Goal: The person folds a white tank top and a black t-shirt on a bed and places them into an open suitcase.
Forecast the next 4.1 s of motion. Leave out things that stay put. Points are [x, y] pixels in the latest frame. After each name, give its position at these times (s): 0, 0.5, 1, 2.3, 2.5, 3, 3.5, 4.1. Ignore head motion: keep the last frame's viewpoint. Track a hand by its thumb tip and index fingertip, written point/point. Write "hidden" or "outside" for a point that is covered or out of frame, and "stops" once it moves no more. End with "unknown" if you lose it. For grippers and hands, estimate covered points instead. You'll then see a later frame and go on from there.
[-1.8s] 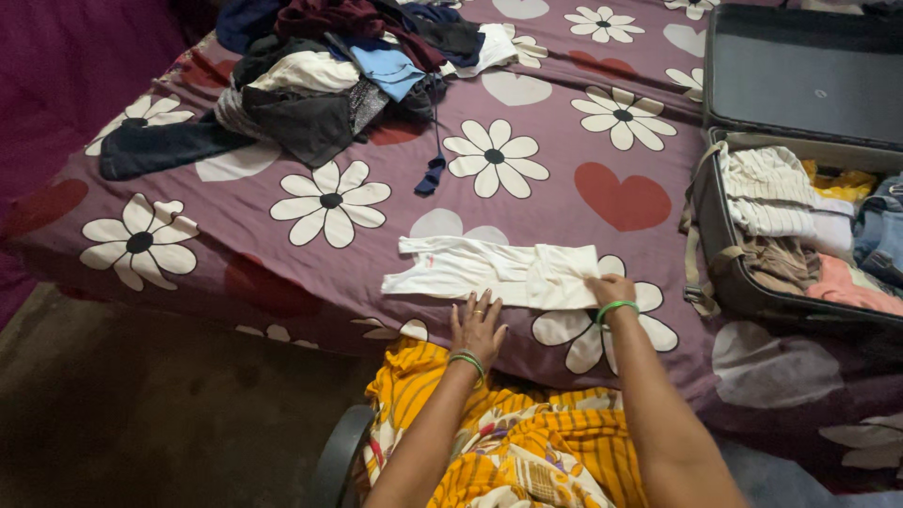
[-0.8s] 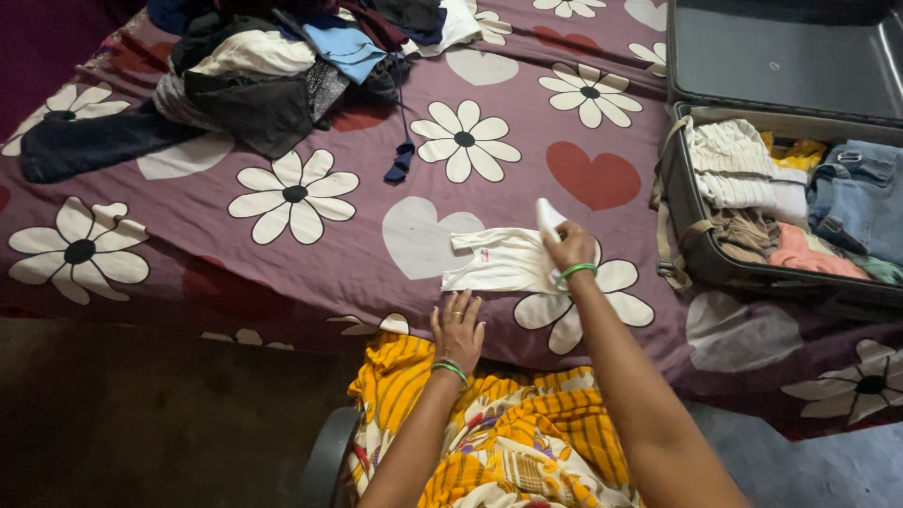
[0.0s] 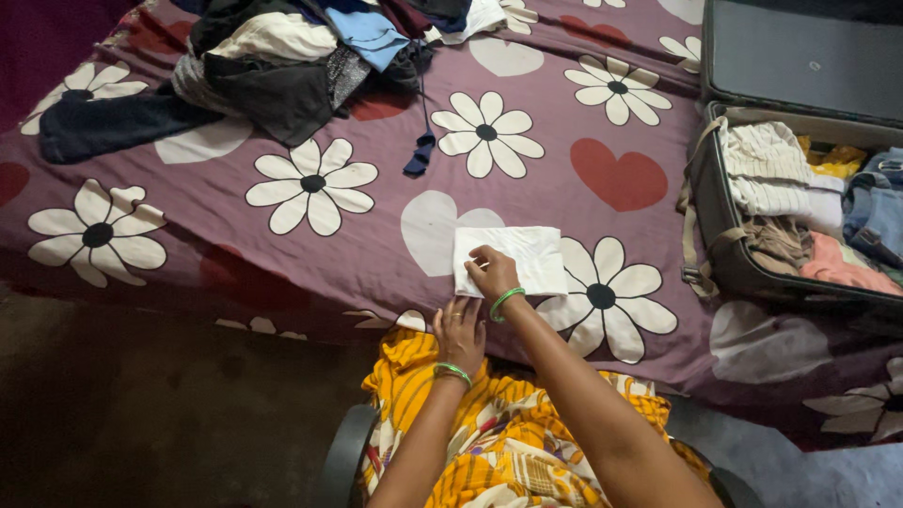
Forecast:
white tank top: [514, 260] [502, 262] [503, 265] [502, 272] [501, 274] [528, 264] [594, 201] [547, 266]
left hand: [482, 323]/[476, 298] [485, 277]/[482, 251] [492, 267]/[478, 236] [473, 293]/[461, 261] [460, 308]/[453, 280] [437, 320]/[434, 301] [437, 321]/[435, 304] [464, 285]/[466, 265]
right hand: [469, 263]/[474, 256] [509, 254]/[508, 235] [518, 260]/[528, 237] [549, 270]/[561, 254] [558, 270]/[568, 264] [577, 245]/[578, 243] [570, 226]/[574, 210] [500, 284]/[498, 264]

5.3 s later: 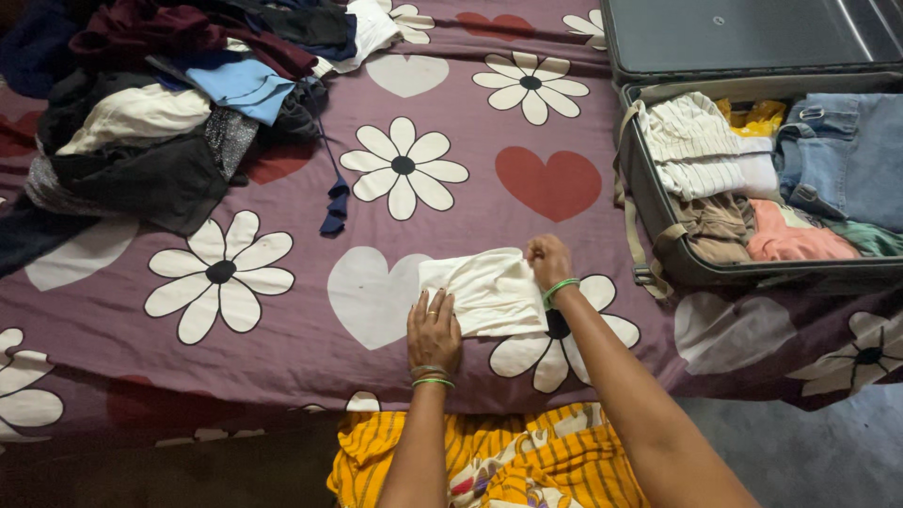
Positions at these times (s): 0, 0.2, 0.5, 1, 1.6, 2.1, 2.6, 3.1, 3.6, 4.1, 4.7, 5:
left hand: [452, 317]/[450, 294] [451, 318]/[449, 294] [451, 318]/[447, 295] [450, 318]/[447, 295] [450, 318]/[447, 295] [449, 316]/[446, 296] [448, 317]/[445, 297] [448, 318]/[442, 297] [436, 317]/[431, 302] [438, 314]/[432, 298] [460, 301]/[456, 278] [485, 300]/[478, 270]
right hand: [539, 253]/[531, 254] [552, 254]/[546, 250] [516, 253]/[522, 246] [529, 259]/[525, 246] [521, 240]/[523, 234] [534, 269]/[532, 263] [539, 296]/[545, 296] [544, 285]/[550, 278] [545, 268]/[541, 263] [529, 261]/[528, 255] [491, 290]/[491, 262] [499, 299]/[499, 269]

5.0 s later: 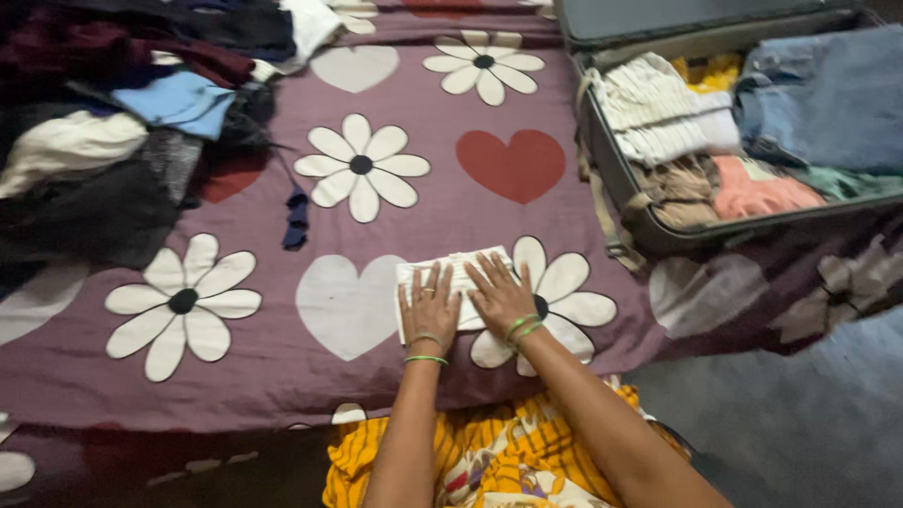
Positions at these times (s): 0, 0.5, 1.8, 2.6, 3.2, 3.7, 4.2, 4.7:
white tank top: [459, 292] [457, 286] [456, 296] [505, 266] [722, 179] [715, 195] [690, 196] [678, 197]
left hand: [457, 295]/[448, 266] [459, 307]/[447, 275] [415, 305]/[397, 302] [447, 273]/[437, 260] [653, 191]/[643, 169] [667, 199]/[667, 178] [647, 197]/[646, 189] [640, 205]/[637, 204]
right hand: [472, 293]/[468, 262] [474, 297]/[472, 268] [497, 286]/[504, 286] [540, 253]/[542, 236] [752, 189]/[756, 169] [750, 192]/[753, 175] [701, 219]/[695, 186] [687, 233]/[674, 195]

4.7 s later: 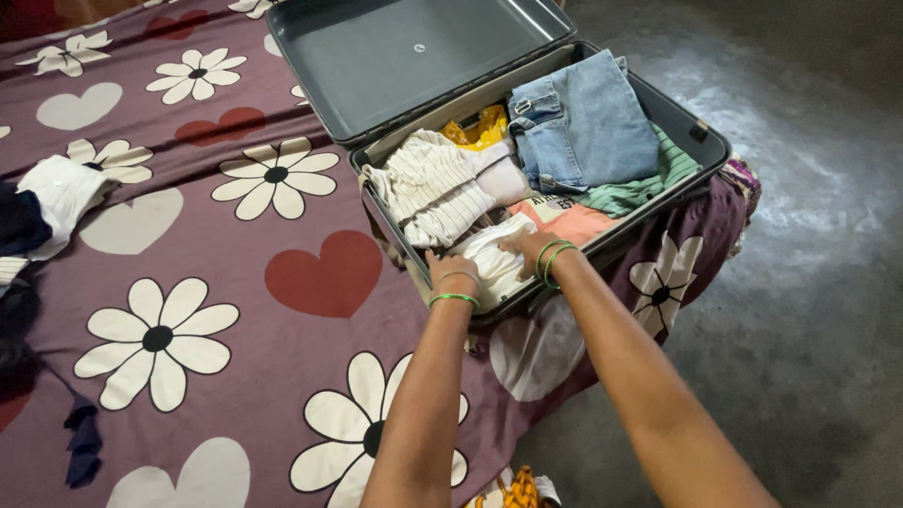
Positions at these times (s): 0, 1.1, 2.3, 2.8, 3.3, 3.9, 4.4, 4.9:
white tank top: [494, 258] [519, 253] stops
black t-shirt: outside outside outside outside outside outside [321, 423] [286, 452]
left hand: [464, 276]/[465, 272] [380, 333]/[368, 299] outside outside outside outside [400, 504]/[375, 456] [262, 498]/[262, 482]
right hand: [525, 280]/[502, 245] [390, 320]/[378, 299] outside outside [109, 492]/[119, 474] [318, 497]/[319, 481] [500, 329]/[499, 311] [413, 382]/[403, 360]

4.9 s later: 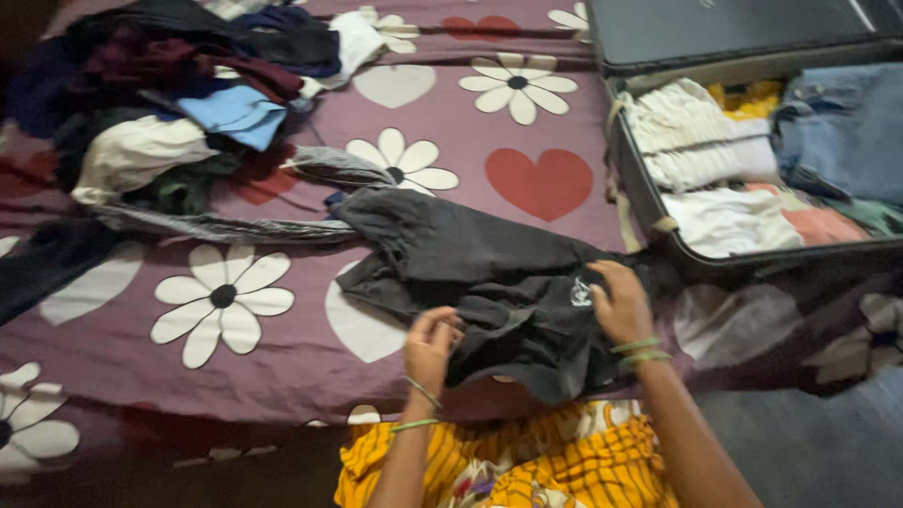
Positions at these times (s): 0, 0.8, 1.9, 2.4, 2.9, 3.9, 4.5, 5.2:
black t-shirt: [494, 289] [527, 276] [559, 294] [561, 310] [563, 319] [817, 275] [760, 401] [467, 290]
left hand: [447, 323]/[451, 312] [468, 204]/[474, 185] [487, 301]/[478, 285] [479, 395]/[476, 365] [476, 376]/[471, 348] [565, 347]/[556, 331] [572, 425]/[566, 392] [369, 376]/[345, 362]
right hand: [596, 288]/[595, 265] [571, 284]/[571, 268] [606, 274]/[617, 264] [530, 290]/[519, 266] [520, 257]/[516, 248] outside [549, 25]/outside [456, 370]/[434, 348]

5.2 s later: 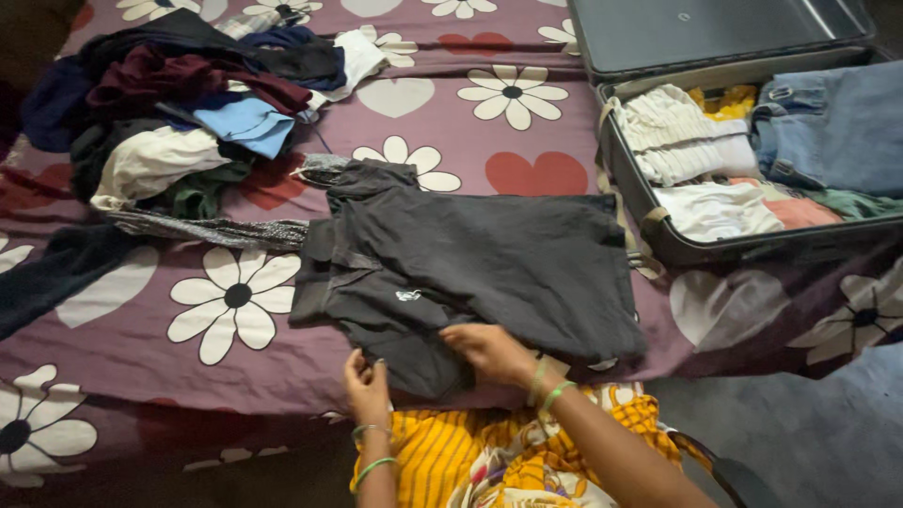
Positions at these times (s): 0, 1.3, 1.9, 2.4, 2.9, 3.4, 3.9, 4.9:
black t-shirt: [473, 279] [486, 300] [482, 303] [488, 300] [486, 308] [477, 280] [477, 270] [474, 271]
left hand: [380, 363]/[357, 350] [303, 396]/[292, 375] [326, 441]/[310, 425] [287, 415]/[286, 407] [274, 425]/[270, 409] [264, 338]/[268, 332] [305, 275]/[279, 257] [353, 337]/[330, 315]
right hand: [467, 347]/[446, 327] [681, 322]/[688, 331] [646, 353]/[661, 354] [683, 351]/[704, 344] [696, 358]/[709, 357] [675, 300]/[682, 297] [653, 280]/[669, 265] [591, 304]/[601, 276]

